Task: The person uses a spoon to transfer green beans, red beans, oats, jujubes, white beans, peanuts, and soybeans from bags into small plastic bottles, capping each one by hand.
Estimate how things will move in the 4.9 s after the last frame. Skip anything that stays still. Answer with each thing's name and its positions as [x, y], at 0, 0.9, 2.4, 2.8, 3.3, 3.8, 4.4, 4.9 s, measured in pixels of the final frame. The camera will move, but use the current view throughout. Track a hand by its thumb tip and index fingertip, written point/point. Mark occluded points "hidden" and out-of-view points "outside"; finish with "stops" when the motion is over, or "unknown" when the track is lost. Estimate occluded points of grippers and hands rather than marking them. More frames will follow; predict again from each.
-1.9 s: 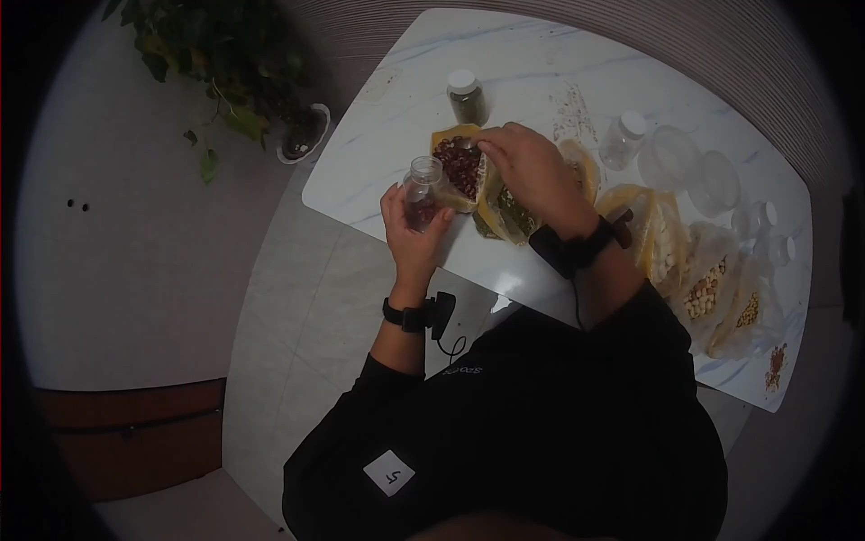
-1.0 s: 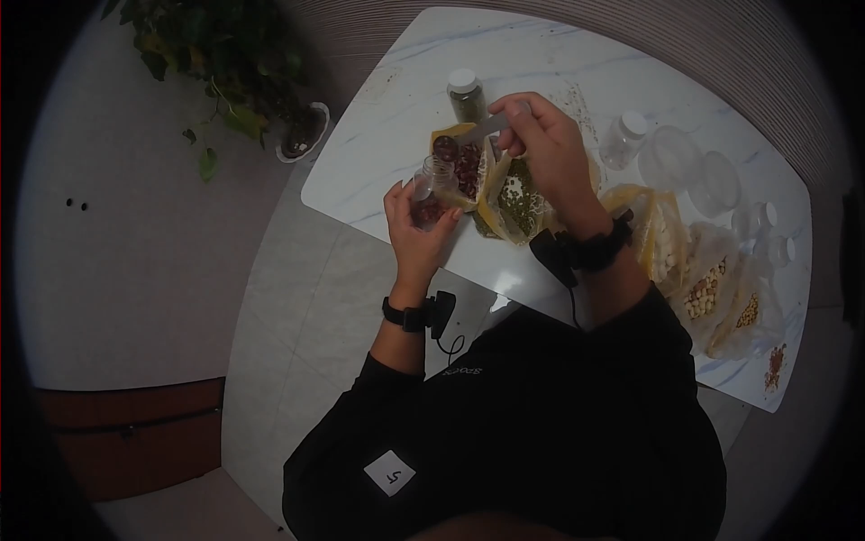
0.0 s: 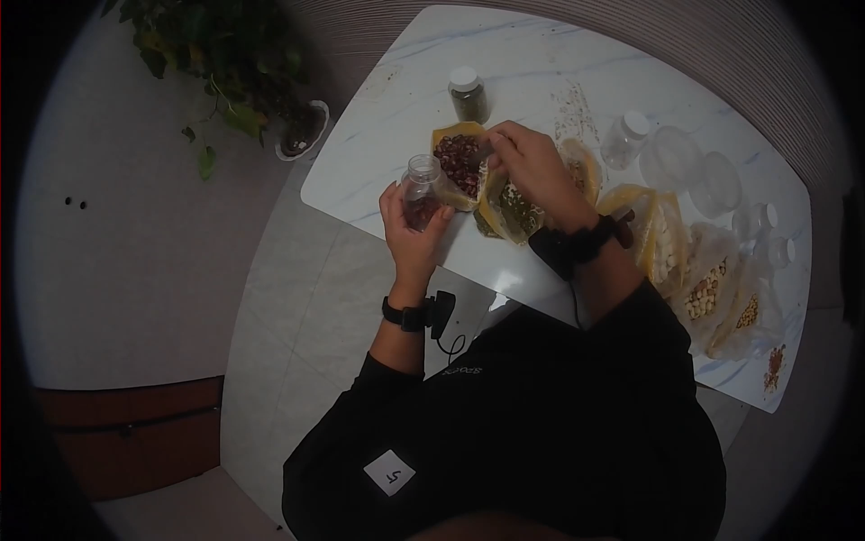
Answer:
metal measuring spoon: [488, 147] [462, 141] [463, 144] [482, 137] [490, 147] [482, 128] [484, 136] [490, 147]
right hand: [495, 135]/[489, 140] [485, 132]/[473, 127] [487, 130]/[472, 128] [494, 134]/[488, 127] [503, 130]/[493, 137] [511, 110]/[493, 116] [493, 132]/[489, 125] [502, 132]/[490, 140]

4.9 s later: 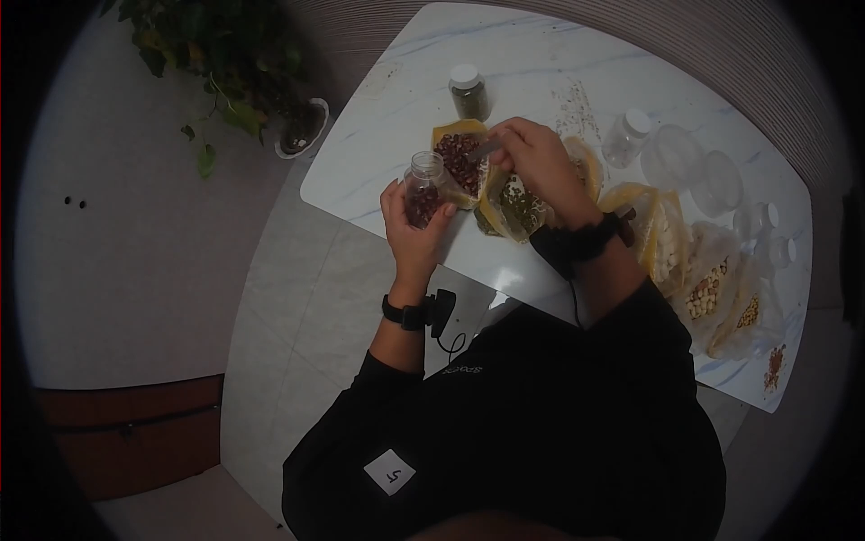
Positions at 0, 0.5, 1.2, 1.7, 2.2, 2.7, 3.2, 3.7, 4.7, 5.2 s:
metal measuring spoon: [491, 145] [483, 122] [477, 141] [496, 136] [464, 141] [479, 141] [493, 145] [484, 130] [487, 150] [494, 118]
clear plastic bottle with red beans: [423, 189] [429, 189] [420, 189] [424, 189] [428, 192] [403, 196] [423, 191] [433, 191] [421, 189] [430, 189]
left hand: [453, 206]/[415, 178] [457, 206]/[419, 177] [448, 206]/[412, 180] [451, 206]/[415, 179] [457, 207]/[419, 177] [433, 211]/[401, 182] [454, 207]/[414, 176] [462, 208]/[422, 177] [450, 205]/[415, 177] [460, 206]/[420, 176]
right hand: [503, 130]/[490, 138] [518, 103]/[496, 108] [488, 140]/[484, 136] [516, 119]/[501, 126] [492, 125]/[478, 124] [490, 141]/[490, 136] [509, 126]/[498, 134] [510, 111]/[493, 114] [500, 132]/[490, 141] [527, 100]/[506, 102]

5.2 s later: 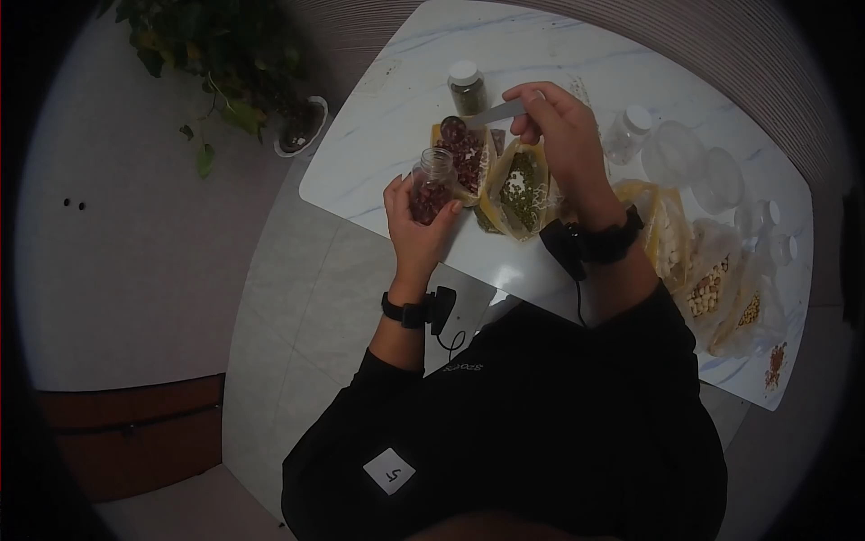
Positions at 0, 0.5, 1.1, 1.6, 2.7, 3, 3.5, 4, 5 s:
metal measuring spoon: [493, 115] [483, 127] [482, 153] [496, 116] [482, 153] [492, 137] [470, 132] [483, 134] [496, 117]
right hand: [527, 96]/[505, 99] [496, 121]/[490, 116] [494, 133]/[489, 143] [532, 95]/[510, 100] [493, 135]/[485, 144] [512, 117]/[498, 125] [501, 113]/[483, 117] [498, 125]/[492, 120] [533, 96]/[512, 103]

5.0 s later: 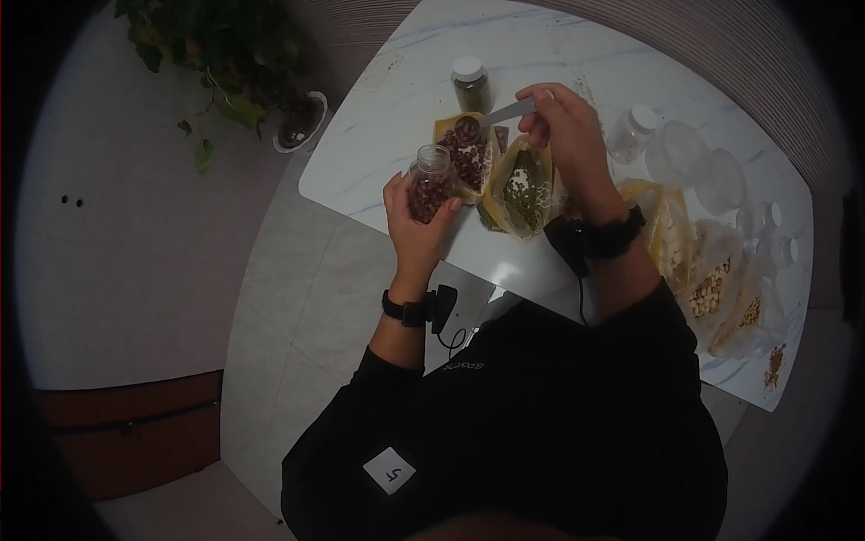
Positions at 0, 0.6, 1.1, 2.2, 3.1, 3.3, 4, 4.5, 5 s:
metal measuring spoon: [501, 114] [478, 120] [489, 150] [487, 129] [501, 116] [484, 121] [488, 147] [500, 136] [467, 136]
right hand: [539, 94]/[518, 99] [502, 112]/[485, 106] [497, 134]/[486, 146] [501, 120]/[495, 114] [537, 96]/[516, 103] [518, 99]/[497, 104] [497, 133]/[492, 139] [522, 116]/[506, 124] [499, 116]/[477, 116]

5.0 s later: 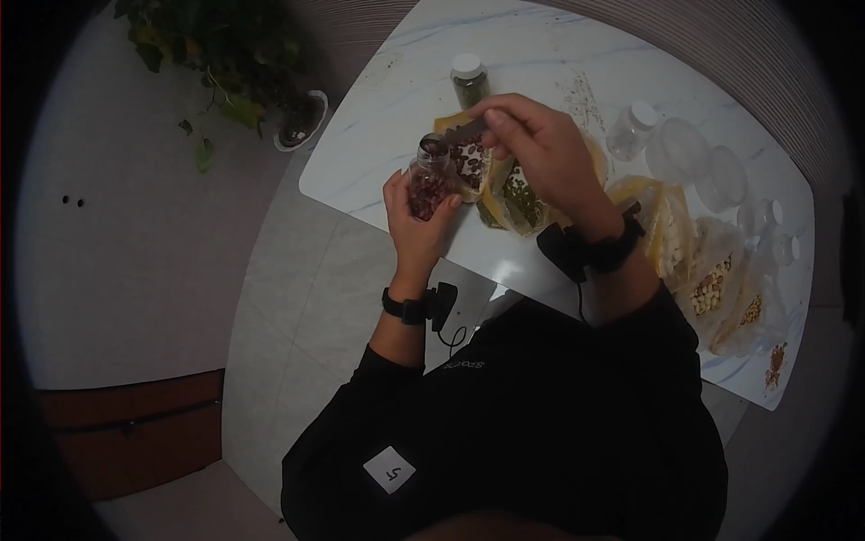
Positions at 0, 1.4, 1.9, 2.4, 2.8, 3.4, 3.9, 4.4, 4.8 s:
metal measuring spoon: [466, 133] [479, 118] [485, 129] [487, 151] [501, 114] [467, 126] [468, 156] [466, 168] [466, 168]
left hand: [458, 198]/[419, 169] [459, 198]/[418, 169] [454, 198]/[416, 170] [455, 198]/[417, 170] [458, 199]/[418, 170] [457, 198]/[418, 170] [456, 199]/[418, 170] [450, 198]/[417, 171] [441, 229]/[420, 167]
right hand: [497, 112]/[476, 112] [515, 99]/[493, 101] [500, 124]/[494, 119] [499, 130]/[491, 139] [535, 96]/[515, 99] [498, 117]/[482, 110] [482, 171]/[476, 155] [485, 162]/[476, 148] [482, 172]/[462, 133]

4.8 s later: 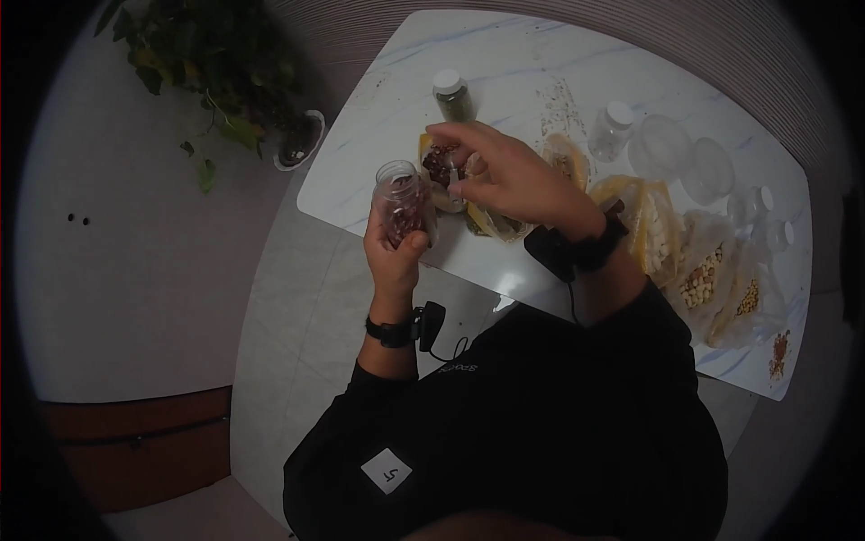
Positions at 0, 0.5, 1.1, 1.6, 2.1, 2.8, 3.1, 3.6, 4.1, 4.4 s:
clear plastic bottle with red beans: [403, 206] [418, 217] [468, 225] [495, 209] [489, 236] [511, 112] stops
white bottle cap: hidden [454, 186] [481, 209] [521, 182] [490, 225] [512, 89] stops
empty clear plastic bottle: [610, 133] [610, 133] [610, 133] [610, 133] [610, 133] [604, 126] [602, 123] [598, 118] [554, 259] [572, 293]
white bottle cap: [619, 112] [619, 112] [619, 112] [619, 112] [619, 112] [618, 108] [617, 106] [616, 103] [574, 252] [597, 292]
left hand: [421, 237]/[403, 181] [381, 273]/[433, 177] [474, 282]/[476, 206] [508, 260]/[496, 185] [494, 284]/[491, 206] [563, 294]/[564, 291] [559, 290]/[563, 287] [545, 292]/[559, 281] [575, 289]/[580, 210] [576, 325]/[592, 262]
right hand: [457, 182]/[436, 147] [459, 217]/[427, 165] [494, 258]/[444, 206] [530, 225]/[501, 153] [494, 261]/[450, 213] [502, 100]/[501, 80] [512, 72]/[522, 61] [621, 122]/[613, 93] [591, 285]/[566, 241] [612, 322]/[596, 271]

